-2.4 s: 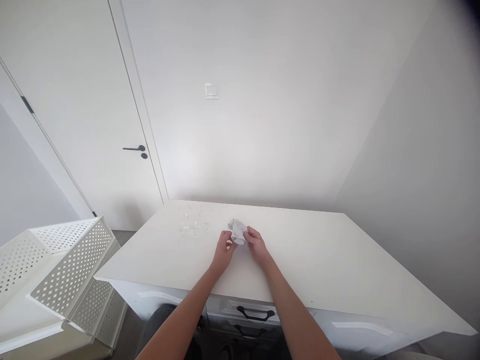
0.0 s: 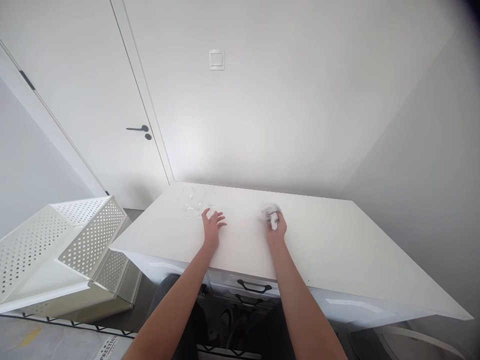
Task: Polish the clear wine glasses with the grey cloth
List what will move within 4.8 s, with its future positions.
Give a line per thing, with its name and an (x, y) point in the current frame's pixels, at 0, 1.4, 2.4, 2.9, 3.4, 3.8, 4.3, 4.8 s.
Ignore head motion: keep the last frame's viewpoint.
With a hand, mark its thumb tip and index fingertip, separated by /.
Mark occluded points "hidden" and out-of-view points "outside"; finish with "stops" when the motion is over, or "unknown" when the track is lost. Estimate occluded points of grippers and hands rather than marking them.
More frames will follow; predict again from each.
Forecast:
grey cloth: (271, 215) (251, 203) (250, 208) (249, 207) (250, 204) (248, 205) (248, 205) (251, 202)
clear wine glass: (208, 202) (239, 195) (240, 196) (239, 196) (242, 195) stops
left hand: (217, 211)/(211, 209) (242, 196)/(240, 192) (245, 196)/(245, 196) (240, 193)/(242, 194) unknown
right hand: (273, 211)/(273, 216) (254, 196)/(259, 203) (249, 208)/(249, 191) (248, 207)/(250, 190) (249, 206)/(249, 190) (247, 206)/(248, 190) (246, 208)/(246, 192) (249, 200)/(252, 193)

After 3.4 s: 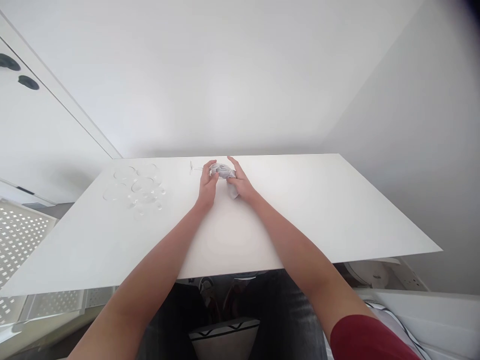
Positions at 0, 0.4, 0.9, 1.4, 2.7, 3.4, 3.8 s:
grey cloth: (227, 177) (224, 179) (225, 180) (228, 175) (231, 229) (240, 240) (240, 243)
clear wine glass: (213, 170) (214, 169) (214, 173) (216, 173) (217, 223) (223, 229) (225, 228)
right hand: (226, 180)/(223, 158) (223, 180)/(222, 158) (222, 184)/(219, 161) (225, 174)/(229, 162) (227, 221)/(228, 211) (233, 233)/(236, 223) (234, 238)/(238, 227)

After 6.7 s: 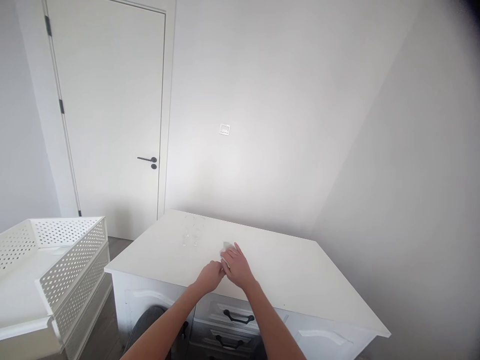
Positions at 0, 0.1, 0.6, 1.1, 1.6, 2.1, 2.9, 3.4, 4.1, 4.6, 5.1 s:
grey cloth: (227, 251) (232, 268) (220, 261) (223, 264) (222, 277) (221, 277) (225, 283) (224, 288) hidden hidden hidden
clear wine glass: (226, 256) (229, 266) (227, 256) (224, 260) (225, 261) (219, 255) (226, 260) (232, 256) (231, 256) (243, 255) (278, 248)
left hand: (231, 269)/(220, 278) (229, 276)/(219, 279) (226, 256)/(226, 266) (226, 256)/(222, 266) (232, 262)/(230, 253) (227, 247)/(226, 249) (235, 266)/(234, 255) (237, 262)/(235, 250) (237, 259)/(232, 247) (224, 256)/(223, 254) (204, 260)/(203, 266)
right hand: (223, 263)/(222, 264) (226, 261)/(230, 265) (224, 254)/(225, 245) (221, 260)/(219, 254) (223, 271)/(220, 270) (221, 264)/(215, 271) (223, 268)/(223, 268) (223, 267)/(224, 270) (230, 291)/(221, 275) (244, 284)/(238, 268) (277, 268)/(273, 256)

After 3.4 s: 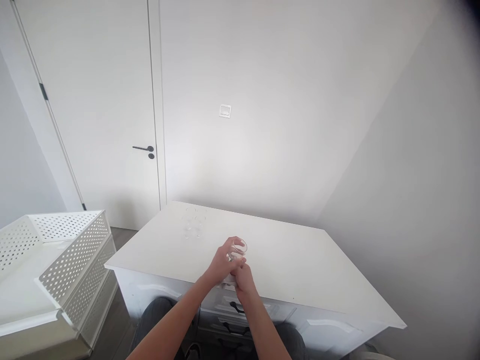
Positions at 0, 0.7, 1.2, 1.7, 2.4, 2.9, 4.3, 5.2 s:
grey cloth: (229, 281) hidden hidden hidden hidden hidden hidden (256, 224)
clear wine glass: (237, 250) (236, 248) (248, 247) (284, 237) (286, 229) stops
clear wine glass: (194, 229) (194, 229) (194, 229) (194, 229) (194, 229) (194, 229) (194, 229) (236, 217)
left hand: (242, 256)/(240, 244) (242, 251)/(237, 239) (228, 248)/(227, 246) (208, 252)/(207, 258) (209, 247)/(206, 256) (210, 247)/(207, 256) (215, 229)/(205, 227) (238, 214)/(236, 215)
right hand: (228, 261)/(229, 262) (236, 283)/(226, 267) (249, 275)/(243, 258) (283, 257)/(278, 245) (284, 261)/(281, 250) (286, 270)/(283, 262) (281, 263)/(281, 260) (261, 220)/(260, 221)

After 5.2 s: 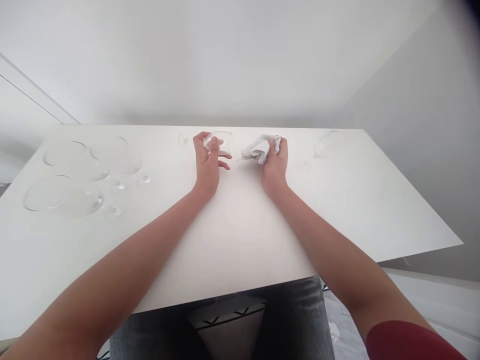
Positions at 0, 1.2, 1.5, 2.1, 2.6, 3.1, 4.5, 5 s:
grey cloth: (259, 149) (239, 156) (238, 156) (242, 157) (246, 152) (237, 162) (269, 144) (257, 138)
clear wine glass: (214, 143) (223, 149) (224, 149) (225, 150) (231, 151) (220, 152) (259, 155) (254, 150)
left hand: (217, 135)/(213, 137) (236, 150)/(231, 142) (232, 147)/(228, 143) (238, 151)/(230, 142) (232, 145)/(231, 145) (218, 137)/(222, 142) (258, 176)/(248, 167) (254, 166)/(249, 174)
right hand: (272, 138)/(266, 140) (233, 165)/(236, 138) (236, 159)/(239, 133) (237, 159)/(240, 138) (241, 155)/(240, 133) (234, 165)/(228, 144) (278, 133)/(268, 130) (271, 137)/(254, 128)

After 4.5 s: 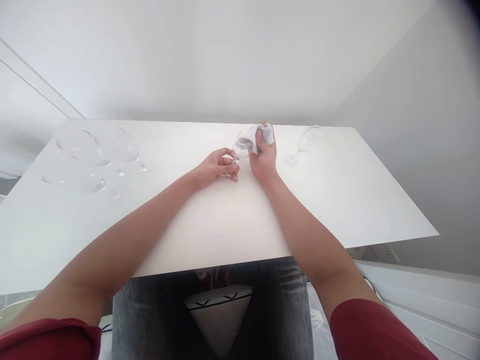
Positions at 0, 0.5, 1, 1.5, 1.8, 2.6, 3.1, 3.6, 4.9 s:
grey cloth: (255, 139) (243, 133) (239, 140) (245, 138) (235, 143) (242, 142) (220, 159) (220, 157) (236, 149)
clear wine glass: (243, 147) (238, 143) (238, 146) (238, 146) (235, 146) (249, 124) (217, 136) (210, 141) (212, 135)
left hand: (241, 166)/(235, 160) (238, 157)/(236, 165) (235, 163)/(229, 168) (233, 158)/(228, 167) (237, 163)/(232, 167) (220, 140)/(220, 140) (215, 139)/(219, 131) (210, 134)/(214, 129) (203, 131)/(214, 126)
right hand: (261, 128)/(254, 126) (253, 132)/(240, 124) (239, 141)/(244, 121) (246, 134)/(245, 124) (229, 146)/(233, 130) (236, 135)/(235, 139) (214, 155)/(219, 159) (217, 154)/(221, 157) (229, 137)/(234, 144)

